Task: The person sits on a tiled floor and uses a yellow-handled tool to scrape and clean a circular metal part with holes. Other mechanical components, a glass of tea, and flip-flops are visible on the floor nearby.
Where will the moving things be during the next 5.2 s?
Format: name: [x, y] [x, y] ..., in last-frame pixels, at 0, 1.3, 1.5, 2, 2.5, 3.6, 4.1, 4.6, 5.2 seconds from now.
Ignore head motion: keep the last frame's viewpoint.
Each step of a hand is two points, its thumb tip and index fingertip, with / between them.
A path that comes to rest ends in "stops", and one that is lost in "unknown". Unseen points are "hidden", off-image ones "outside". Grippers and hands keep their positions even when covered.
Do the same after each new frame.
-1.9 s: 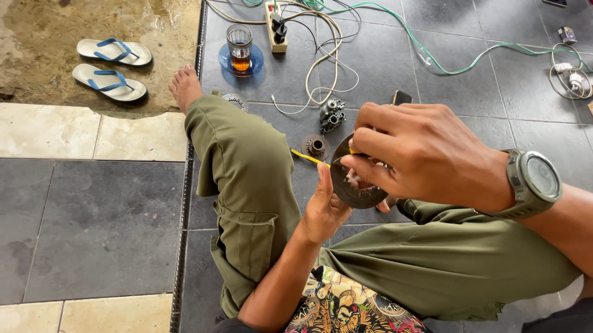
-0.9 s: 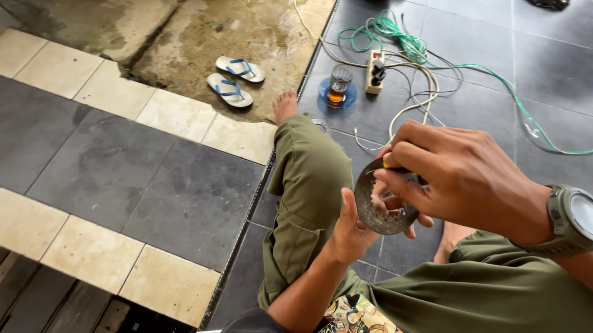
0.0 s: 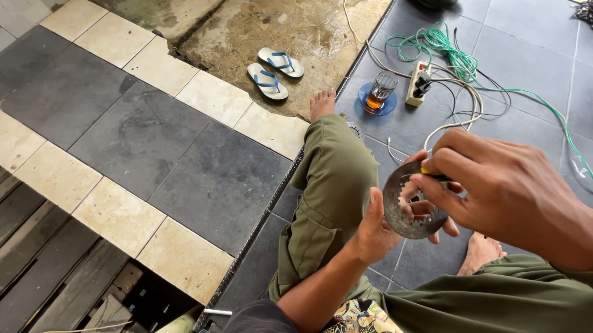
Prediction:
toothed metal ring plate: [416, 201] [441, 207] [442, 208] [453, 210] [464, 214] [460, 214] [464, 226] [468, 225] [469, 218]
yellow-handled scraping tool: [432, 173] [461, 187] [471, 184] [471, 194] [494, 188] [482, 193] [491, 198] [498, 194] [498, 189]
left hand: [372, 190]/[428, 154] [399, 194]/[456, 163] [399, 195]/[456, 164] [413, 193]/[470, 166] [426, 201]/[479, 166] [420, 199]/[485, 213] [425, 206]/[489, 230] [430, 204]/[492, 206] [430, 198]/[487, 185]
right hand: [420, 180]/[442, 180] [445, 191]/[463, 189] [453, 186]/[468, 181] [456, 198]/[467, 191] [473, 192]/[488, 186] [467, 201]/[495, 201] [473, 202]/[498, 202] [480, 196]/[502, 193] [479, 190]/[507, 194]

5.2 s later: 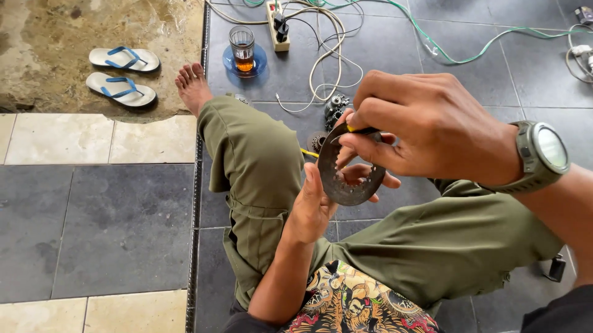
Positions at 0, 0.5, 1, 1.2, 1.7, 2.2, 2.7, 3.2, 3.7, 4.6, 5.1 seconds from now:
toothed metal ring plate: [352, 165] [363, 171] [364, 169] [364, 169] [363, 169] [362, 168] [365, 169] [360, 169] [358, 170] [358, 169] [353, 167]
yellow-handled scraping tool: [359, 130] [370, 124] [374, 130] [378, 127] [375, 130] [374, 148] [380, 134] [369, 142] [368, 143] [372, 140] [364, 152]
left hand: [308, 167]/[356, 122] [326, 169]/[382, 149] [330, 171]/[364, 124] [330, 170]/[362, 126] [329, 169]/[362, 122] [328, 169]/[357, 124] [329, 167]/[363, 121] [324, 167]/[351, 124] [325, 169]/[352, 125] [322, 171]/[350, 121] [318, 169]/[348, 130]
right hand: [345, 138]/[369, 129] [355, 130]/[382, 123] [359, 139]/[375, 127] [362, 135]/[378, 125] [360, 138]/[383, 129] [361, 155]/[387, 149] [366, 142]/[391, 133] [357, 148]/[378, 139] [355, 152]/[371, 137] [357, 151]/[378, 134] [351, 162]/[369, 147]

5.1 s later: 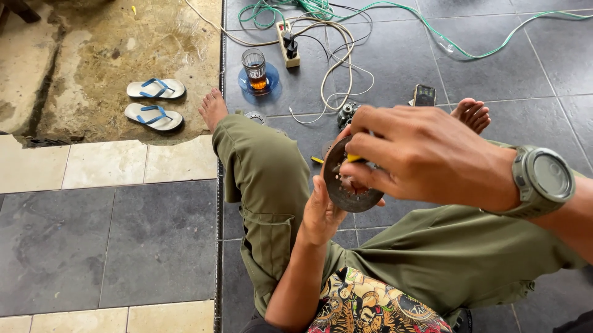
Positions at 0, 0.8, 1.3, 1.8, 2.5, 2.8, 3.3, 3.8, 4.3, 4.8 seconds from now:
yellow-handled scraping tool: [357, 158] [360, 151] [361, 148] [358, 161] [358, 157] [358, 160] [364, 145] [377, 137] [383, 134] [377, 140]
left hand: [318, 178]/[349, 138] [320, 179]/[351, 133] [318, 178]/[350, 129] [319, 179]/[349, 131] [320, 180]/[349, 133] [320, 179]/[360, 146] [320, 179]/[352, 134] [318, 178]/[365, 158] [317, 177]/[366, 154] [317, 177]/[373, 161]
right hand: [344, 169]/[361, 154] [348, 163]/[361, 144] [348, 159]/[359, 140] [346, 170]/[361, 154] [347, 170]/[360, 154] [346, 170]/[361, 155] [351, 157]/[354, 136] [345, 170]/[367, 155] [351, 158]/[368, 152] [348, 165]/[366, 157]

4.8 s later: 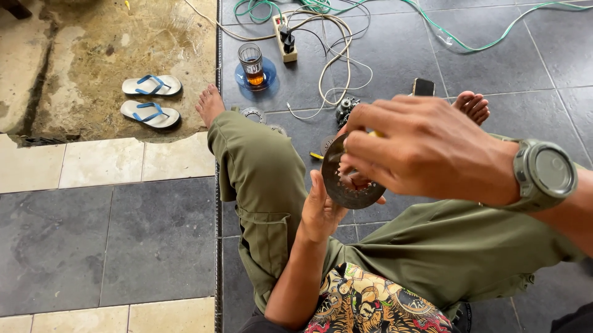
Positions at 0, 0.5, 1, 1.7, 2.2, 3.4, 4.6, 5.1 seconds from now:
yellow-handled scraping tool: [374, 134] [373, 137] [372, 136] [373, 136] [369, 151] [438, 101] stops
left hand: [315, 172]/[371, 155] [314, 172]/[367, 153] [312, 172]/[366, 153] [311, 171]/[370, 150] [311, 169]/[369, 174] [306, 169]/[380, 191] [310, 174]/[366, 168] [311, 175]/[365, 168]
right hand: [345, 160]/[363, 151] [351, 154]/[370, 154] [348, 158]/[367, 154] [349, 151]/[368, 152] [350, 166]/[363, 170] [353, 143]/[354, 148] [335, 151]/[351, 146] [345, 143]/[351, 148]

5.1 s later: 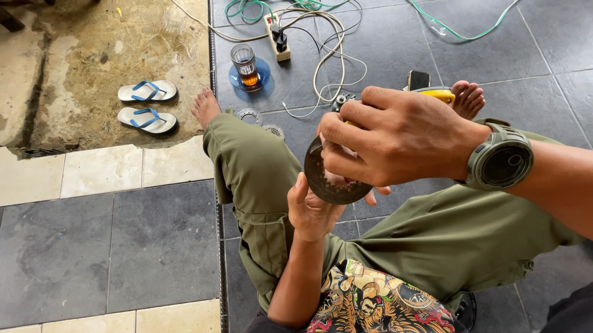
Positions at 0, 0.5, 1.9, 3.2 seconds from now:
left hand: [304, 175]/[357, 165] [303, 171]/[361, 166] [303, 170]/[356, 159] [300, 170]/[337, 136]

